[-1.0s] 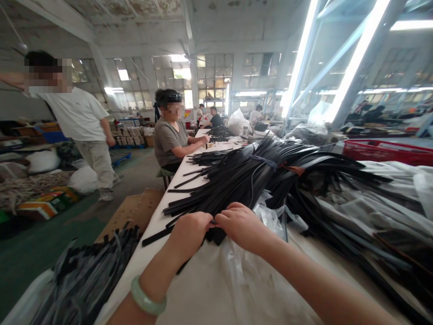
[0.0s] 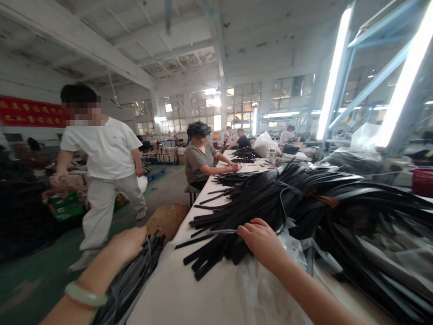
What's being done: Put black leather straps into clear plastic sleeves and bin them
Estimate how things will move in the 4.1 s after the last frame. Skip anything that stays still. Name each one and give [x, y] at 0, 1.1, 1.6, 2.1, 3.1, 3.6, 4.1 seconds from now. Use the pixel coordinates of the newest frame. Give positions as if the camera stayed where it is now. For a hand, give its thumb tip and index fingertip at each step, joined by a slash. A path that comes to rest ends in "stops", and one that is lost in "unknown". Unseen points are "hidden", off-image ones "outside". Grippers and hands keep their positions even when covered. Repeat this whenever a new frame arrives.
black leather strap: [220, 232] [236, 224] [238, 222] [238, 231] [237, 220] [263, 219] [207, 224]
clear plastic sleeve: [189, 241] [184, 230] [181, 237] [193, 234] [227, 221] [259, 220] [205, 224]
left hand: [153, 241]/[152, 233] [220, 222]/[219, 224] [220, 223]/[221, 225] [228, 226]/[228, 229] [185, 219]/[182, 216] [262, 249]/[247, 214] [190, 225]/[187, 227]
right hand: [245, 231]/[242, 236] [250, 227]/[247, 227] [254, 233]/[248, 227] [251, 239]/[247, 242] [261, 215]/[262, 215] [284, 212]/[281, 209] [247, 241]/[239, 222]

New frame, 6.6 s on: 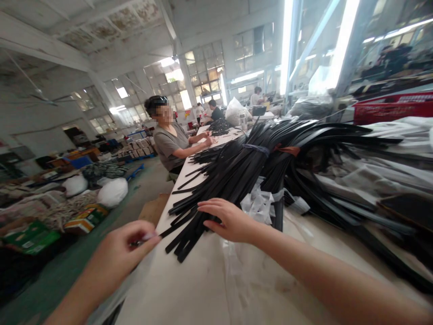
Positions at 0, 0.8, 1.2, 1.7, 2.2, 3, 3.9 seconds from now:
black leather strap: hidden hidden hidden [218, 201] [213, 197] [211, 210] [209, 210]
clear plastic sleeve: [139, 242] [206, 205] [192, 223] [186, 227] [196, 207] [206, 213] [199, 215]
left hand: [165, 240]/[154, 243] [214, 210]/[211, 208] [192, 198]/[191, 198] [198, 207]/[192, 212] [197, 207]/[193, 213] [204, 213]/[208, 219] [199, 212]/[195, 218]
right hand: [206, 226]/[197, 212] [205, 221]/[212, 213] [218, 214]/[216, 212] [226, 207]/[221, 208] [230, 195]/[222, 196] [215, 209]/[216, 212] [220, 209]/[221, 209]

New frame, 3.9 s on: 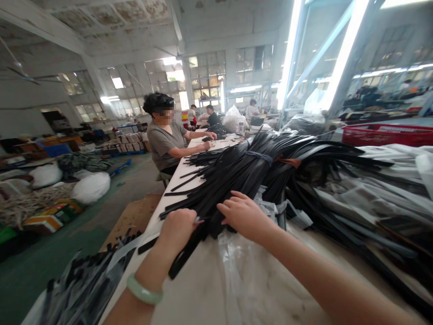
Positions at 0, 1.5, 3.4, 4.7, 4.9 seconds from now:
clear plastic sleeve: [196, 221] [157, 239] hidden hidden hidden
clear plastic sleeve: hidden hidden [235, 283] [204, 263] [199, 260]
left hand: [197, 219]/[191, 224] [201, 221]/[201, 224] [234, 277]/[240, 283] unknown
right hand: [222, 217]/[223, 217] [224, 221]/[219, 225] [222, 216]/[212, 208] [213, 230]/[203, 222] [213, 226]/[204, 231]

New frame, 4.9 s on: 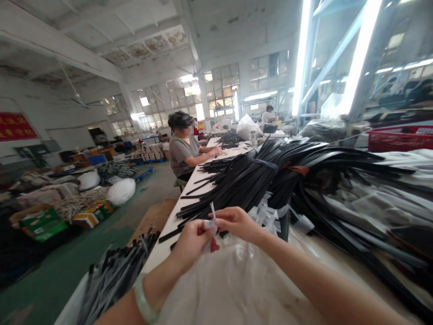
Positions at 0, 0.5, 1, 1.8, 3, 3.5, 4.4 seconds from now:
clear plastic sleeve: [205, 244] [196, 245] [193, 251] [193, 248] [198, 256] [200, 257] [206, 251]
clear plastic sleeve: [214, 219] [235, 218] [232, 220] [227, 223] [227, 223] hidden hidden
black leather strap: hidden hidden [215, 217] [230, 194] [231, 201] [232, 203] [230, 215]
left hand: [218, 230]/[212, 236] [201, 202]/[199, 205] [202, 211]/[200, 217] [201, 207]/[201, 210] [213, 219]/[214, 218] [214, 220]/[211, 218] [220, 220]/[216, 212]
right hand: [216, 218]/[210, 224] [249, 186]/[249, 189] [216, 220]/[215, 221] [229, 197]/[228, 198] [227, 210]/[230, 212] [229, 210]/[232, 212] [226, 216]/[218, 214]

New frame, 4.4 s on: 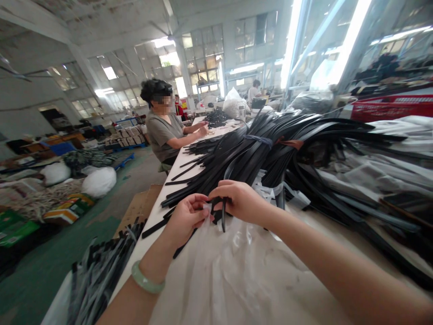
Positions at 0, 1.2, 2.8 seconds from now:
clear plastic sleeve: [197, 248] [192, 242] [183, 252]
black leather strap: [224, 202] [227, 200] [215, 196]
left hand: [212, 210]/[207, 200] [208, 208]/[206, 203] [196, 202]/[194, 203]
right hand: [218, 204]/[209, 203] [216, 205]/[216, 205] [217, 199]/[226, 200]

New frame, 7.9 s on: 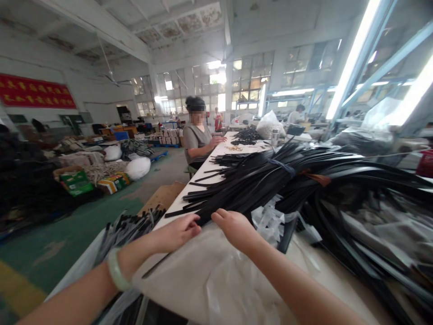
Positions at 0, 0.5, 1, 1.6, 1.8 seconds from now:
clear plastic sleeve: [193, 229] hidden hidden [195, 210] [190, 214]
black leather strap: [206, 220] [212, 209] [221, 206] [210, 210] [216, 205]
right hand: [220, 223]/[216, 224] [226, 207]/[225, 207] [233, 206]/[231, 207] [226, 212]/[223, 213] [234, 208]/[227, 206]

